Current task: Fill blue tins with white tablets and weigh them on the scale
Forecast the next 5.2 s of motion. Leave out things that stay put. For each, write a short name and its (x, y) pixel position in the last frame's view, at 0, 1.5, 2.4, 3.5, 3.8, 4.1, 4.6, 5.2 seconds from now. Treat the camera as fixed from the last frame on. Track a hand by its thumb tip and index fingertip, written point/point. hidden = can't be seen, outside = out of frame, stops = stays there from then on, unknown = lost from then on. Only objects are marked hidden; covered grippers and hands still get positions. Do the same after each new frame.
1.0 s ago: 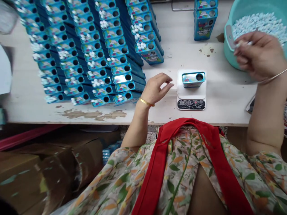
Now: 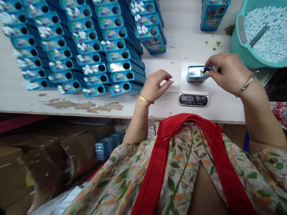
blue tin: (198, 73) (198, 73) (198, 73) (198, 76) (196, 75) (198, 81) (199, 75) (199, 75)
handful of white tablets: (207, 69) (205, 94) (218, 98) (209, 92) (207, 91) (207, 93) (218, 95) (222, 95)
left hand: (172, 81)/(171, 81) (203, 67)/(199, 73) (188, 64)/(184, 61) (194, 89)/(196, 86) (193, 88)/(193, 86) (195, 87)/(194, 75) (179, 76)/(175, 63) (176, 74)/(175, 75)
right hand: (203, 72)/(204, 73) (207, 82)/(201, 89) (216, 97)/(217, 93) (211, 78)/(205, 85) (209, 78)/(206, 87) (209, 81)/(206, 88) (218, 91)/(217, 87) (223, 85)/(219, 88)

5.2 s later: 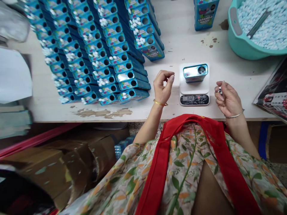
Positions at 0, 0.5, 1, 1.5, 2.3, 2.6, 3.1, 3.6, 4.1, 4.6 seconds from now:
blue tin: (195, 73) (195, 73) (195, 73) (195, 73) (199, 60) (209, 25) (206, 23) stops
blue tin: (150, 48) (150, 48) (150, 48) (150, 48) (150, 48) (150, 48) (153, 46) (201, 73) (198, 72) (198, 72)
handful of white tablets: (220, 91) (224, 88) (227, 85) (231, 82) (222, 95) (221, 94) (218, 92) (220, 99) (222, 100) (230, 99)
left hand: (173, 76)/(173, 76) (171, 78)/(171, 79) (171, 77)/(172, 79) (172, 75)/(173, 77) (200, 66)/(200, 52) (208, 31)/(211, 13) (158, 40)/(153, 48) (202, 71)/(199, 74) (221, 101)/(223, 98) (219, 93)/(226, 90)
right hand: (220, 80)/(218, 84) (197, 69)/(201, 62) (197, 64)/(205, 68) (227, 71)/(228, 69) (219, 86)/(220, 85) (218, 88)/(218, 85) (216, 86)/(215, 85) (217, 91)/(218, 90) (223, 93)/(224, 88) (233, 92)/(232, 92)

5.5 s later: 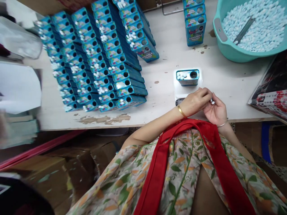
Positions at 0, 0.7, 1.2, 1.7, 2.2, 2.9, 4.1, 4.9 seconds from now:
handful of white tablets: (213, 102) (208, 95) (209, 103) (210, 109) (215, 104) hidden (210, 104) (216, 103)
left hand: (208, 100)/(210, 98) (203, 86)/(206, 82) (216, 111)/(217, 111) (194, 73)/(197, 73) (159, 81)/(160, 73) (186, 84)/(186, 74) (196, 91)/(195, 73) (168, 76)/(168, 66)
right hand: (211, 92)/(209, 91) (212, 84)/(207, 84) (216, 103)/(212, 105) (210, 99)/(206, 101) (214, 100)/(216, 99) (212, 101)/(213, 100) (209, 98)/(206, 98) (214, 99)/(214, 97)

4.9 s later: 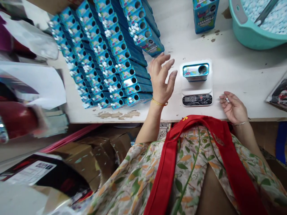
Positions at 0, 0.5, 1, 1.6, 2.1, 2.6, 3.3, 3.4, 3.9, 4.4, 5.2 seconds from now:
blue tin: (196, 72) (200, 65) (208, 21) stops
blue tin: (149, 42) (149, 42) (149, 42) (171, 51) (194, 75) stops
handful of white tablets: (227, 100) (227, 103) (228, 103) (226, 103) (220, 107) hidden hidden hidden hidden hidden hidden
left hand: (175, 72)/(174, 59) (198, 70)/(198, 57) (195, 27)/(187, 8) (176, 53)/(171, 53) (215, 98)/(220, 91) (219, 111)/(219, 110) (200, 71)/(204, 72) (195, 68)/(202, 67) (166, 77)/(167, 69) (185, 81)/(186, 71) (187, 74)/(185, 77)
right hand: (226, 96)/(225, 93) (229, 95)/(225, 95) (228, 96)/(225, 95) (228, 98)/(224, 97) (231, 96)/(220, 99) (236, 100)/(217, 102) (234, 95)/(218, 96) (235, 95)/(219, 95) (239, 91)/(230, 94) (236, 92)/(229, 95) (231, 91)/(225, 94)

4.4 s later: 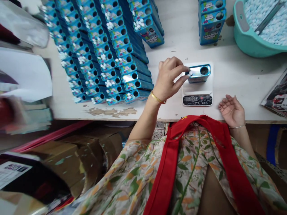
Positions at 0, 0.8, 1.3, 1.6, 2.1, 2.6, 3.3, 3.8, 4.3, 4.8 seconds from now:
blue tin: (198, 73) (198, 73) (198, 73) (198, 73) (202, 74) (214, 36) stops
blue tin: (149, 32) (149, 32) (149, 32) (149, 32) (149, 32) (149, 32) (168, 43) (202, 75) (200, 73) (200, 73)
left hand: (188, 80)/(189, 71) (191, 74)/(188, 76) (201, 86)/(202, 81) (177, 73)/(179, 66) (205, 85)/(206, 64) (217, 43)/(220, 28) (169, 46)/(171, 46) (203, 75)/(204, 68) (172, 78)/(170, 73) (187, 85)/(185, 70)
right hand: (235, 94)/(228, 97) (231, 94)/(224, 96) (215, 99)/(211, 100) (227, 99)/(227, 97) (228, 100)/(227, 99) (230, 100)/(226, 99) (229, 101)/(226, 98) (229, 100)/(227, 102) (225, 100)/(225, 100) (223, 78)/(223, 79)

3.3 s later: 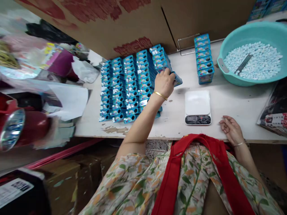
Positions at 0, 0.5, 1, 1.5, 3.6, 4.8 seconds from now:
blue tin: (174, 79) (200, 100) (198, 99) stops
left hand: (175, 82)/(176, 81) (200, 100)/(201, 95) (177, 102)/(175, 99) (188, 107)/(186, 96) (182, 105)/(183, 103) (182, 110)/(184, 109)
right hand: (225, 120)/(224, 118) (225, 119)/(225, 121) (221, 119)/(223, 119) (214, 102)/(216, 103) unknown

